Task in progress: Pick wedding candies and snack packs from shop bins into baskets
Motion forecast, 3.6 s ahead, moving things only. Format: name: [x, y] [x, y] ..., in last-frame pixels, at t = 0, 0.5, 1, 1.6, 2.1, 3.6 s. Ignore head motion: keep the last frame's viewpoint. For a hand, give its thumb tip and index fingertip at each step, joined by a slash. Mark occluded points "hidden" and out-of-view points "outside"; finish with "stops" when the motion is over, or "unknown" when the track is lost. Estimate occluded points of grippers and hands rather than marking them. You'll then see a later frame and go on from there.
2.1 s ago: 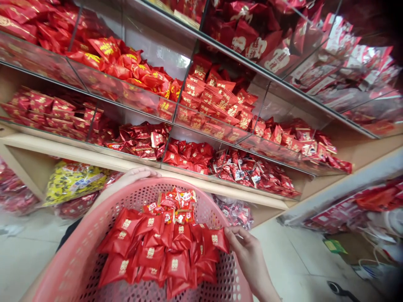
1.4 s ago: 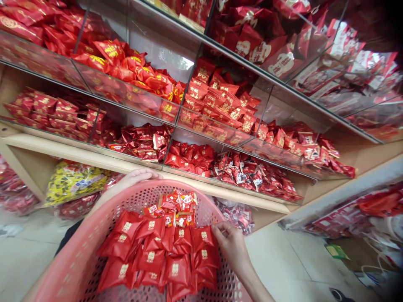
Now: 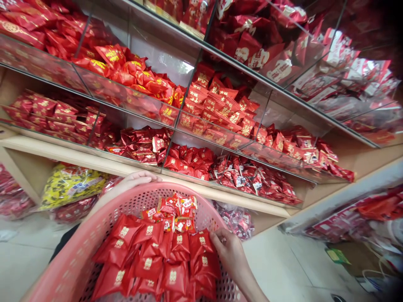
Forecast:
pink perforated plastic basket: [146, 253] [145, 250] [150, 243] [150, 238] [149, 238] [142, 246]
red candy packet with gold emblem: [202, 242] [201, 240] [192, 225] [192, 225] [192, 225] hidden
left hand: [153, 179]/[156, 179] [152, 179]/[156, 179] [152, 180]/[155, 180] [151, 180]/[155, 180] [151, 180]/[156, 180] [152, 183]/[152, 188]
right hand: [211, 230]/[213, 243] [210, 227]/[212, 240] [205, 180]/[202, 183] [192, 168]/[192, 170] [192, 164]/[195, 170] [168, 187]/[170, 196]

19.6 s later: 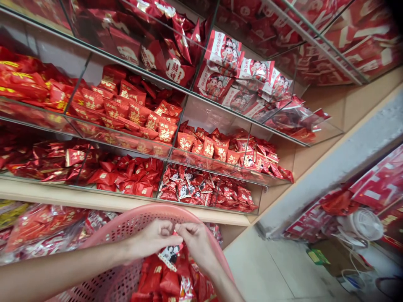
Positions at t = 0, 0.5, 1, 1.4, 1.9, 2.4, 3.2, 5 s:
red candy packet with cartoon couple: [171, 252] [130, 260] stops
red candy packet with cartoon couple: hidden hidden hidden hidden hidden hidden [165, 215] [137, 256]
left hand: [184, 237]/[175, 242] [143, 243]/[153, 227] unknown
right hand: [178, 223]/[180, 241] [220, 244]/[217, 236] [206, 300]/[193, 229] [204, 189]/[202, 190] [200, 181]/[201, 188] [205, 185]/[204, 191] [175, 200]/[174, 206] [190, 223]/[189, 222]

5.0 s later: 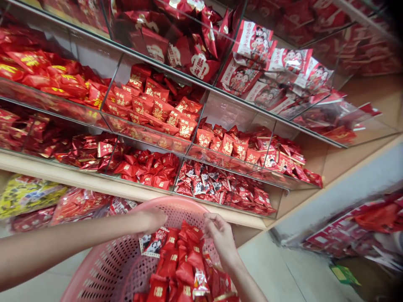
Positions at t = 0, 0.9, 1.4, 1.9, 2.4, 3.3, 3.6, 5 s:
red candy packet with cartoon couple: hidden hidden [213, 176] [202, 191] [165, 218] [170, 223] [172, 222] hidden
left hand: [171, 236]/[156, 226] [139, 223]/[145, 219] [141, 224]/[146, 220] [160, 215]/[173, 221] [164, 204]/[175, 202] [167, 206]/[173, 216] [170, 202]/[173, 216] [161, 223]/[170, 225]
right hand: [206, 217]/[204, 217] [205, 178]/[205, 175] [217, 174]/[214, 176] [209, 194]/[205, 198] [172, 244]/[176, 232] [167, 243]/[167, 251] [168, 241]/[168, 249] [184, 212]/[179, 214]

